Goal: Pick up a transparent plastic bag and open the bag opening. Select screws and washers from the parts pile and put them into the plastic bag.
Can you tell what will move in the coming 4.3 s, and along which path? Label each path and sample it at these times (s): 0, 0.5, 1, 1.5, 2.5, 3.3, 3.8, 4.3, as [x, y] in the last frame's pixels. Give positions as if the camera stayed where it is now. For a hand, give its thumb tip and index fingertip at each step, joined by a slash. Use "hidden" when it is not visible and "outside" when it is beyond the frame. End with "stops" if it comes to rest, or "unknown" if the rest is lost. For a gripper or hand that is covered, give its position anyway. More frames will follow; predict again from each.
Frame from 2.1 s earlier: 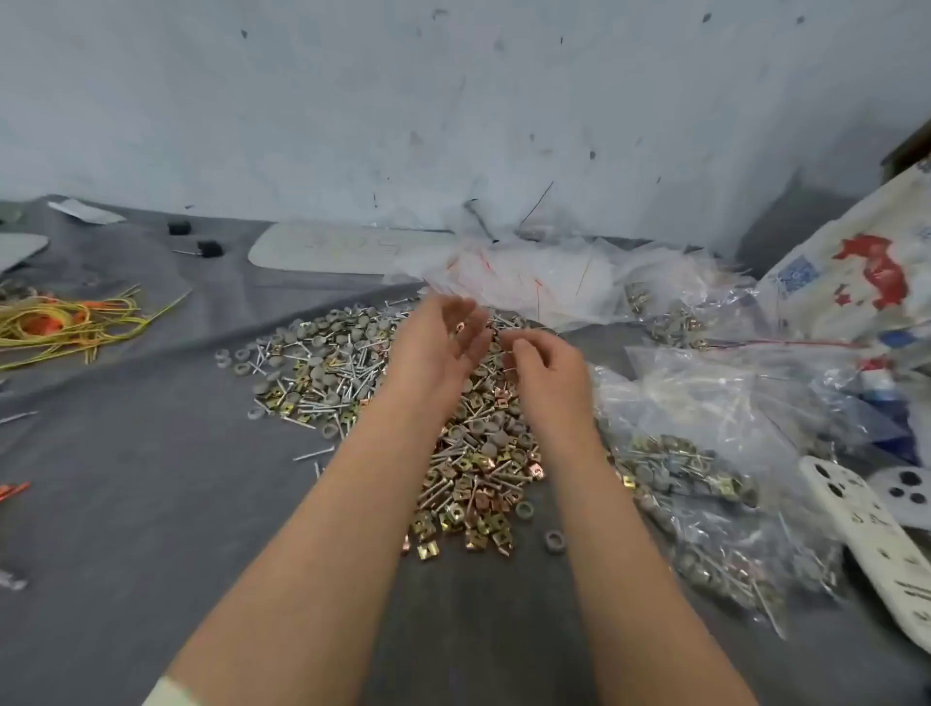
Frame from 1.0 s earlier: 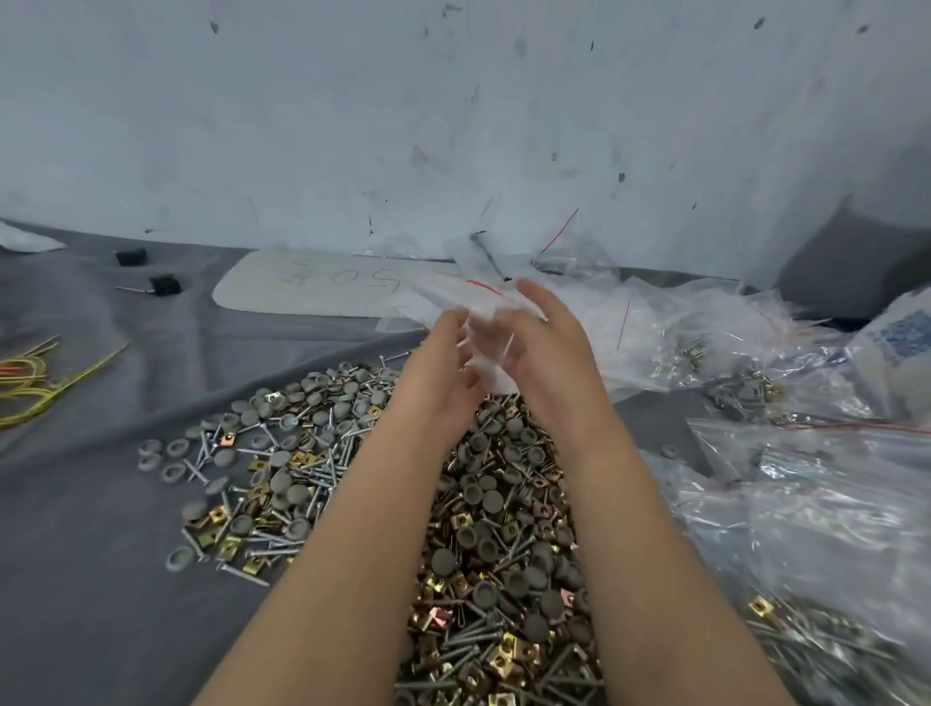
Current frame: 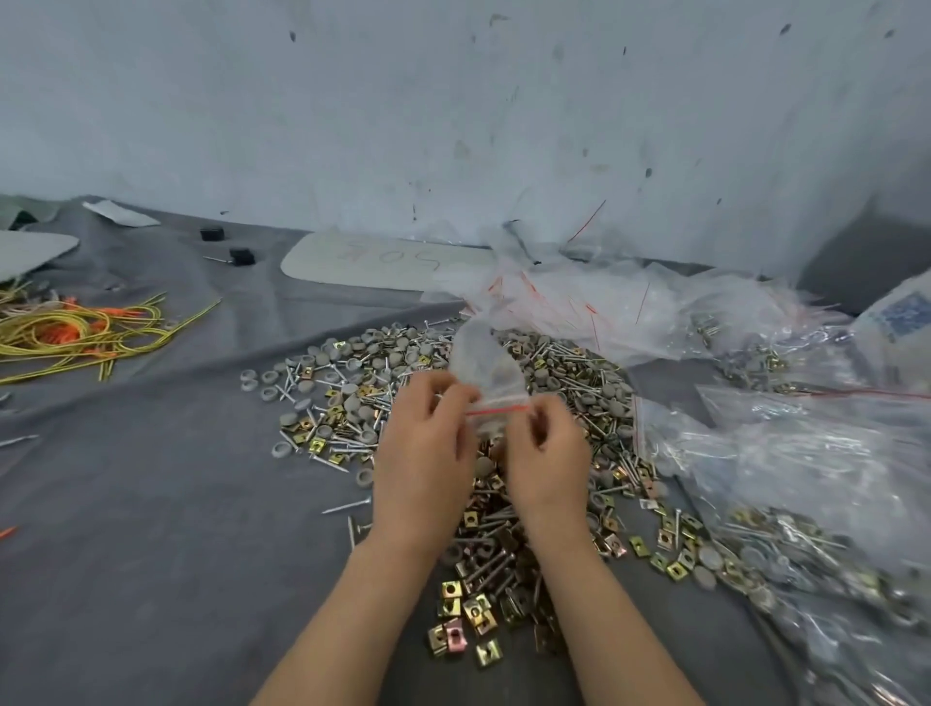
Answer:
clear zip bag with red seal: [487, 371] [474, 339] [459, 369] [477, 371] [337, 525] [346, 517] stops
left hand: [458, 413]/[468, 394] [494, 410]/[496, 387] [524, 373]/[513, 367] [464, 354]/[376, 350] [506, 537]/[440, 383] [499, 506]/[453, 374] [501, 507]/[442, 373] [501, 504]/[443, 375]
right hand: [510, 403]/[505, 414] [485, 376]/[453, 370] [588, 347]/[493, 333] [519, 373]/[495, 373] [507, 480]/[515, 467] [449, 449]/[445, 451] [480, 460]/[488, 455] [491, 428]/[478, 421]

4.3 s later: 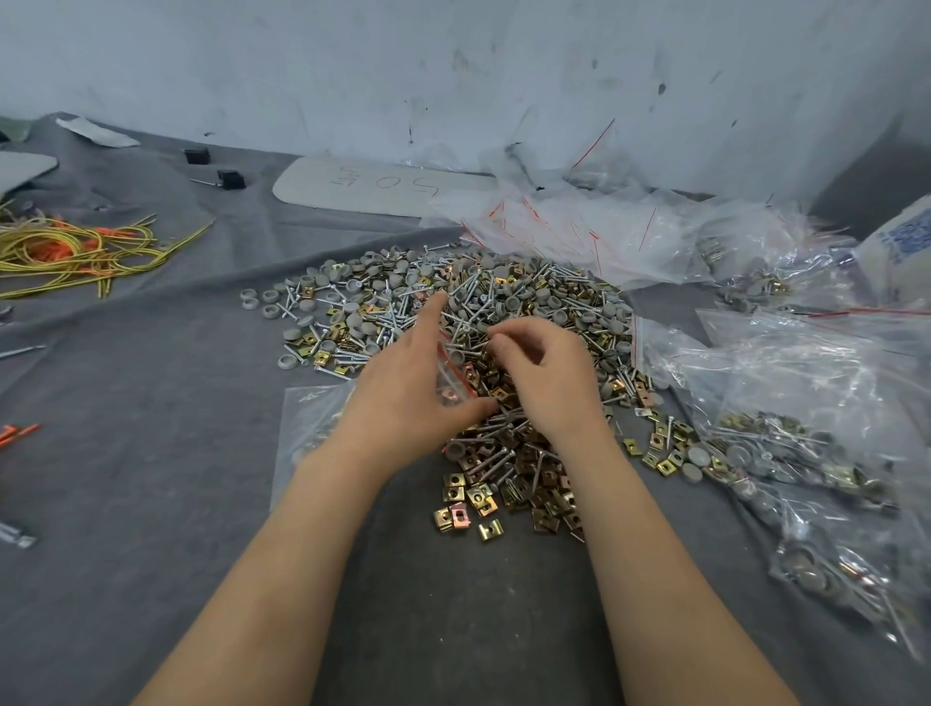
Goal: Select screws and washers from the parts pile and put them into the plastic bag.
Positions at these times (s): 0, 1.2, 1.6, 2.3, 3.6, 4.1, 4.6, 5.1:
clear zip bag with red seal: [354, 416] [354, 417] [355, 418] [353, 416] [400, 369] [375, 356] [352, 349] [380, 405]
left hand: [503, 405]/[446, 283] [509, 405]/[447, 282] [508, 407]/[450, 282] [508, 407]/[447, 280] [478, 308]/[401, 230] [234, 231]/[342, 222] [269, 192]/[329, 206] [529, 393]/[475, 268]
right hand: [493, 336]/[481, 330] [512, 365]/[522, 368] [511, 353]/[527, 351] [497, 387]/[503, 388] [539, 367]/[539, 357] [526, 329]/[531, 333] [518, 337]/[525, 336] [484, 327]/[481, 333]

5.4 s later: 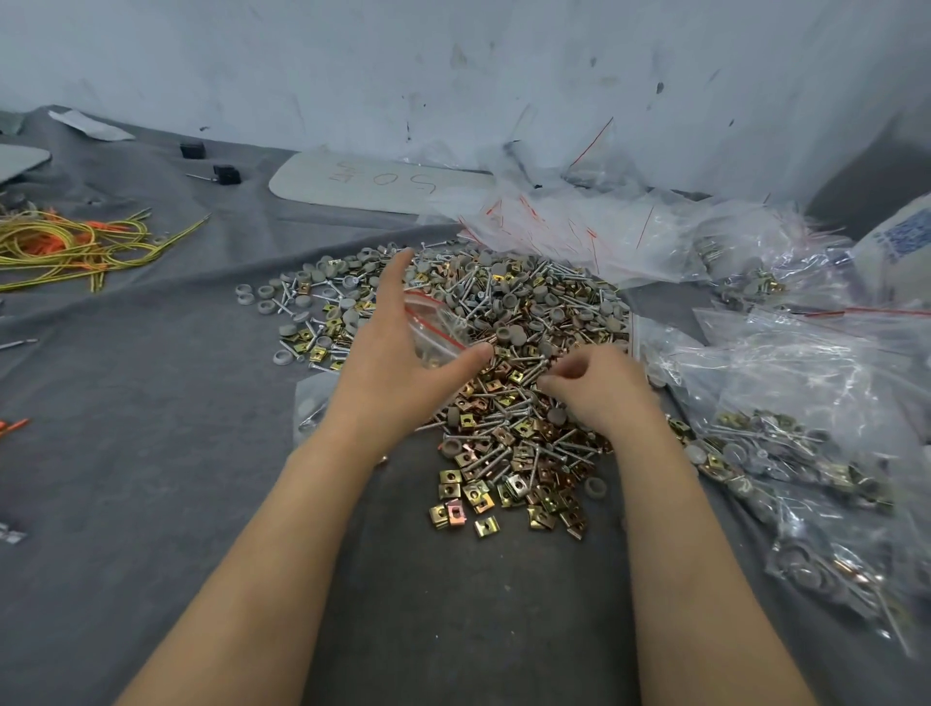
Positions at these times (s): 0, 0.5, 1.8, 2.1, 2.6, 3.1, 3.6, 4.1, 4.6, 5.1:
clear zip bag with red seal: [364, 378] [365, 391] [357, 378] [361, 398] [356, 373] [355, 374] [359, 395] [353, 376] [350, 377] [352, 385]
left hand: [497, 354]/[414, 246] [504, 369]/[431, 255] [484, 342]/[404, 245] [507, 373]/[445, 264] [468, 330]/[383, 241] [477, 338]/[393, 246] [503, 373]/[438, 266] [472, 334]/[391, 248] [470, 332]/[384, 249] [478, 347]/[406, 254]
right hand: [542, 372]/[543, 368] [554, 328]/[551, 322] [522, 341]/[512, 333] [487, 332]/[485, 325] [494, 369]/[499, 363] [513, 347]/[519, 339] [499, 322]/[510, 323] [494, 350]/[495, 344] [480, 358]/[482, 361] [478, 315]/[452, 321]

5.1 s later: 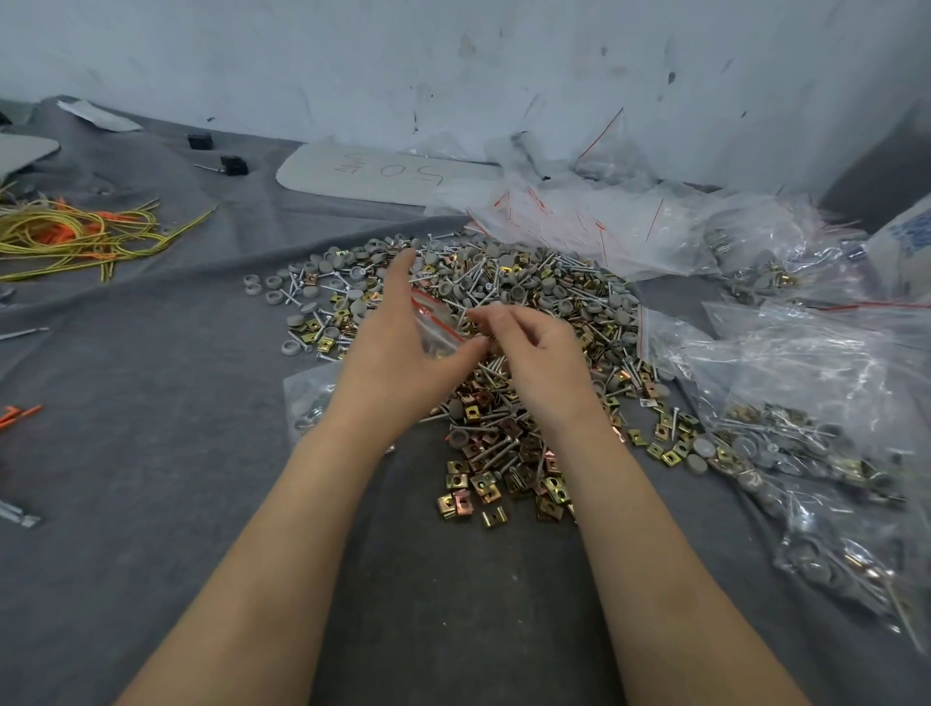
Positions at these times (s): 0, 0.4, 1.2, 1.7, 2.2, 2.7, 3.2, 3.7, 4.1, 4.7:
left hand: [487, 338]/[415, 244] [471, 318]/[385, 236] [485, 350]/[430, 252] [472, 318]/[386, 235] [479, 328]/[399, 240] [495, 343]/[419, 248] [481, 333]/[406, 243] [492, 346]/[417, 251] [485, 337]/[410, 245] [496, 354]/[427, 257]
right hand: [487, 307]/[461, 312] [464, 357]/[464, 344] [462, 334]/[451, 323] [473, 391]/[474, 386] [478, 365]/[492, 365] [506, 318]/[510, 307] [476, 392]/[484, 385] [495, 328]/[505, 322] [491, 343]/[490, 341] [505, 318]/[499, 327]

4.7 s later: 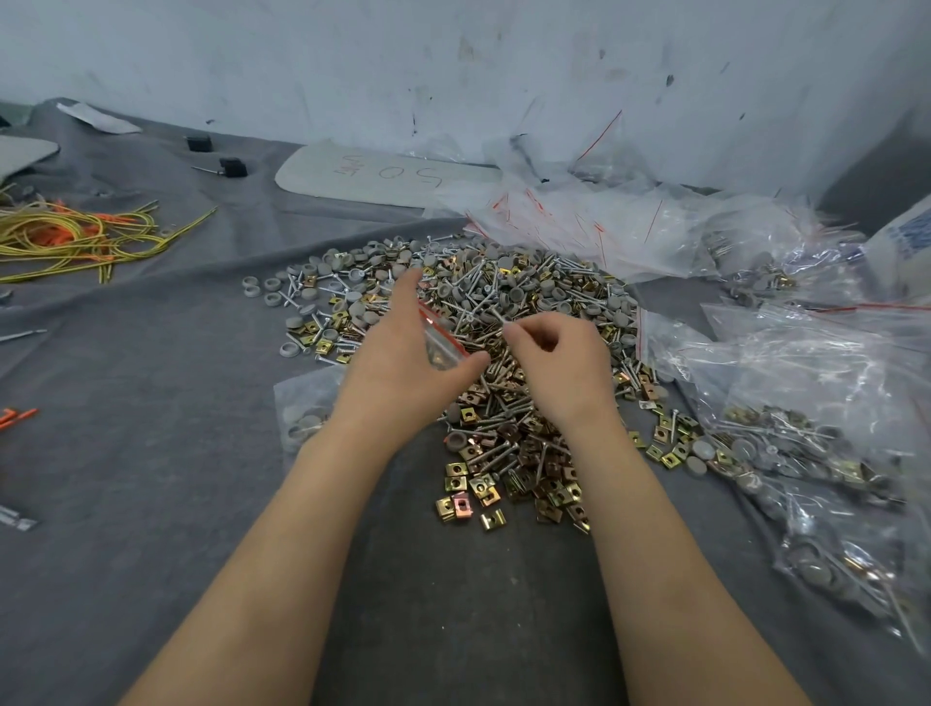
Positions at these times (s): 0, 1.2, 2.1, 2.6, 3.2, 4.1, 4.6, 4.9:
left hand: [494, 356]/[425, 259] [500, 361]/[429, 257] [487, 344]/[411, 246] [495, 359]/[430, 257] [484, 338]/[407, 248] [492, 350]/[418, 255] stops
right hand: [503, 320]/[497, 328] [504, 334]/[507, 348] [483, 373]/[492, 366] [478, 324]/[487, 325] [487, 378]/[495, 362] [509, 337]/[513, 340] [512, 339]/[506, 336] [483, 391]/[505, 389]

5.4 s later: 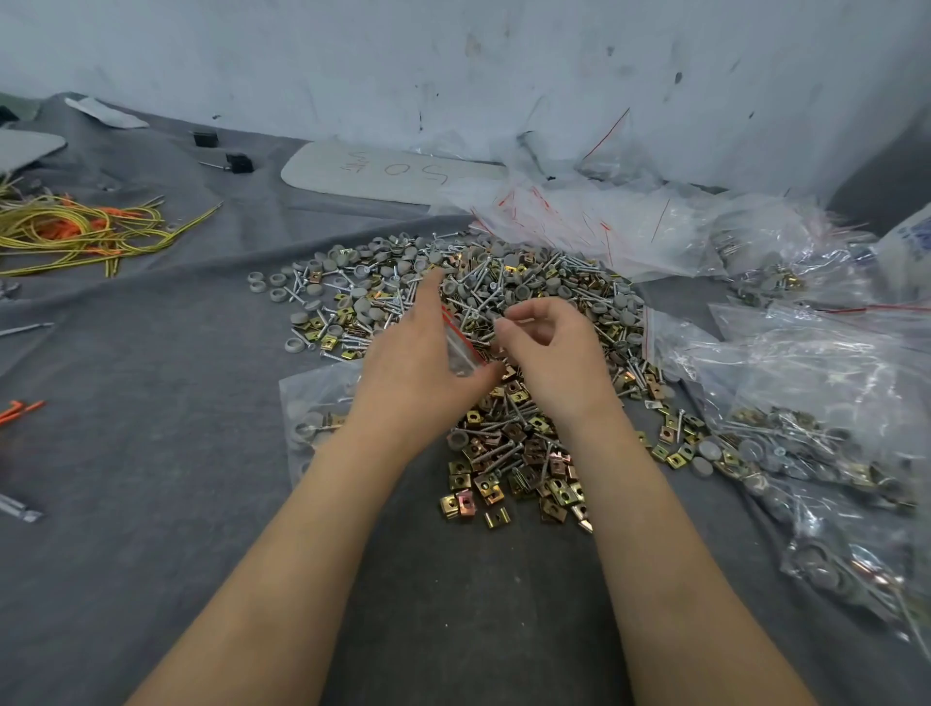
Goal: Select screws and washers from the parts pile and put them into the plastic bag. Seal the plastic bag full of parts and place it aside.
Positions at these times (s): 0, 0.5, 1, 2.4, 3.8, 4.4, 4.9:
clear zip bag with red seal: [358, 396] [353, 383] [357, 394] [493, 322] [481, 300] [814, 227] [870, 396]
left hand: [506, 365]/[441, 260] [496, 342]/[418, 243] [505, 362]/[437, 255] [454, 213]/[461, 211] [418, 150]/[425, 177] [790, 55]/[815, 88] [927, 398]/[896, 397]
right hand: [495, 317]/[501, 315] [482, 408]/[521, 411] [497, 304]/[511, 300] [543, 223]/[490, 233] [558, 226]/[558, 236] [815, 248]/[797, 263] outside

